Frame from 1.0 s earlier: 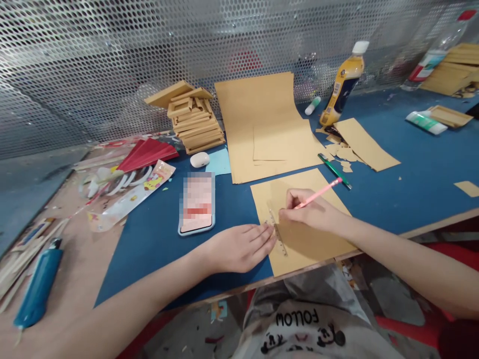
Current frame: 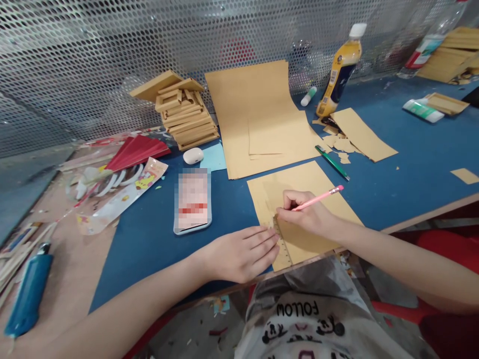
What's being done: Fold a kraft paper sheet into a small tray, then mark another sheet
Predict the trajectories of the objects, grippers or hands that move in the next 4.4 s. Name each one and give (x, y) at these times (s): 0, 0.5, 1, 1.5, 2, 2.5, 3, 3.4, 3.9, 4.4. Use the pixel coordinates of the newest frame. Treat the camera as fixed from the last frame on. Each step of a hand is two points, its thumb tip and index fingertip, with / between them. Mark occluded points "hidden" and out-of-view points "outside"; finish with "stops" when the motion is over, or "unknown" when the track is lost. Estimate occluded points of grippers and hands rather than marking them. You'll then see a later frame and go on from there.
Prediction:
pink pencil: (311, 201) (312, 203) (313, 203) (315, 211) (315, 219) (314, 226) (320, 206) (334, 188) (304, 167) (292, 181)
small clear ruler: (282, 242) (283, 242) (282, 241) (283, 242) (282, 241) (282, 241) (270, 232) (255, 206) (268, 227) (268, 228)
left hand: (268, 262)/(279, 250) (268, 260)/(279, 250) (267, 263)/(282, 254) (268, 261)/(281, 254) (269, 262)/(280, 254) (270, 262)/(277, 255) (257, 246)/(268, 238) (244, 218)/(258, 210) (257, 229)/(270, 224) (259, 228)/(266, 223)
right hand: (280, 212)/(292, 214) (280, 212)/(293, 214) (280, 212)/(293, 214) (285, 229)/(299, 226) (291, 252)/(304, 243) (295, 258)/(305, 251) (289, 231)/(304, 225) (298, 190)/(312, 199) (285, 162)/(287, 168) (281, 168)/(282, 171)

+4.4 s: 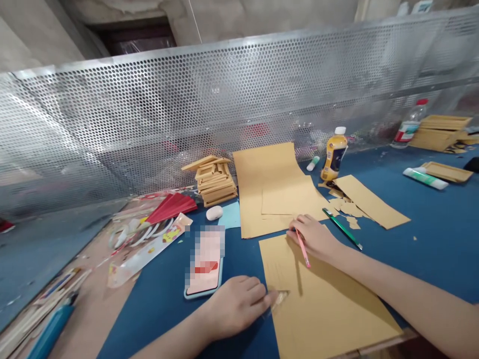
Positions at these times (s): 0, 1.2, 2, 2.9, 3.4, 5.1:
pink pencil: (302, 245) (312, 245) (326, 221) (324, 226) (325, 226) (339, 241)
small clear ruler: (277, 302) (277, 302) (274, 290) (278, 301) (279, 308) (274, 286)
kraft paper sheet with pencil marks: (322, 293) (324, 293) (305, 270) (311, 277) (312, 282) (318, 299)
left hand: (268, 301)/(275, 295) (270, 305)/(276, 295) (267, 310)/(280, 290) (270, 310)/(285, 300) (273, 320)/(287, 307) (275, 313)/(287, 296)
right hand: (290, 231)/(291, 233) (292, 238)/(298, 237) (310, 220)/(315, 225) (307, 225)/(311, 221) (313, 229)/(313, 226) (333, 237)/(334, 239)

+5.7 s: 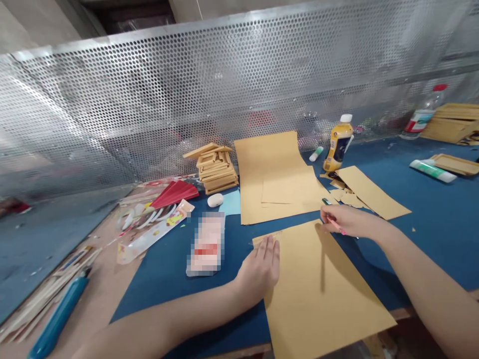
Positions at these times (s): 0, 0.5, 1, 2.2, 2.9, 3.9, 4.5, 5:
pink pencil: (335, 225) (326, 227) (289, 213) (275, 214) stops
right hand: (324, 228)/(330, 227) (302, 221)/(313, 219) (261, 214)/(262, 222) (251, 226)/(260, 224) (254, 229)/(264, 226) (256, 227)/(265, 224) stops

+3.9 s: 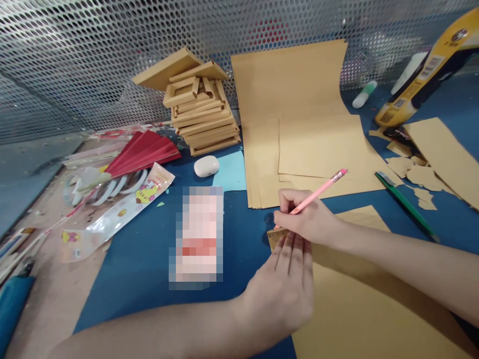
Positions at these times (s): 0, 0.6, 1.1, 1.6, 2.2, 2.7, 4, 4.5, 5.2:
pink pencil: (313, 197) (311, 199) (312, 198) (312, 194) (311, 193) (311, 191) (311, 190) (320, 181) (322, 193)
small clear ruler: (290, 232) (290, 232) (290, 232) (290, 232) (290, 232) (290, 232) (290, 231) (291, 232) (321, 309)
left hand: (303, 274)/(309, 246) (303, 274)/(309, 247) (302, 274)/(310, 246) (301, 274)/(310, 246) (300, 273)/(310, 245) (300, 275)/(310, 247) (302, 275)/(310, 247) (301, 274)/(310, 247) outside/(344, 327)
right hand: (276, 218)/(293, 217) (281, 219)/(294, 217) (280, 220)/(295, 218) (283, 215)/(298, 214) (283, 214)/(298, 214) (284, 213)/(300, 212) (287, 210)/(303, 209) (288, 198)/(308, 198) (283, 215)/(312, 217)

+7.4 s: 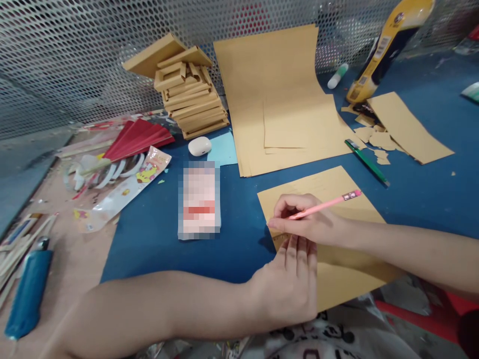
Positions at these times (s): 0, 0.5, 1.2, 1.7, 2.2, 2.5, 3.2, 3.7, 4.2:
pink pencil: (320, 207) (316, 208) (315, 207) (319, 202) (315, 203) (315, 202) (318, 199) stops
right hand: (271, 224)/(280, 224) (279, 228)/(297, 226) (280, 229)/(296, 225) (283, 223)/(300, 219) (283, 225)/(300, 221) (283, 224)/(300, 220) (289, 221)/(303, 218) stops

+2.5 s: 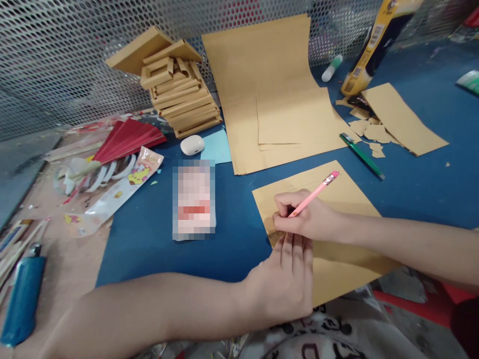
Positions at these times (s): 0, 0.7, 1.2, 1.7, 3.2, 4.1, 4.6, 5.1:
pink pencil: (309, 198) (312, 195) (311, 195) (311, 194) (310, 189) (310, 186) (349, 161) (393, 125)
right hand: (278, 222)/(295, 216) (284, 218)/(298, 214) (283, 218)/(297, 214) (283, 218)/(297, 215) (285, 213)/(299, 212) (291, 170)/(295, 177) (315, 161)/(317, 164) (345, 151)/(348, 147)

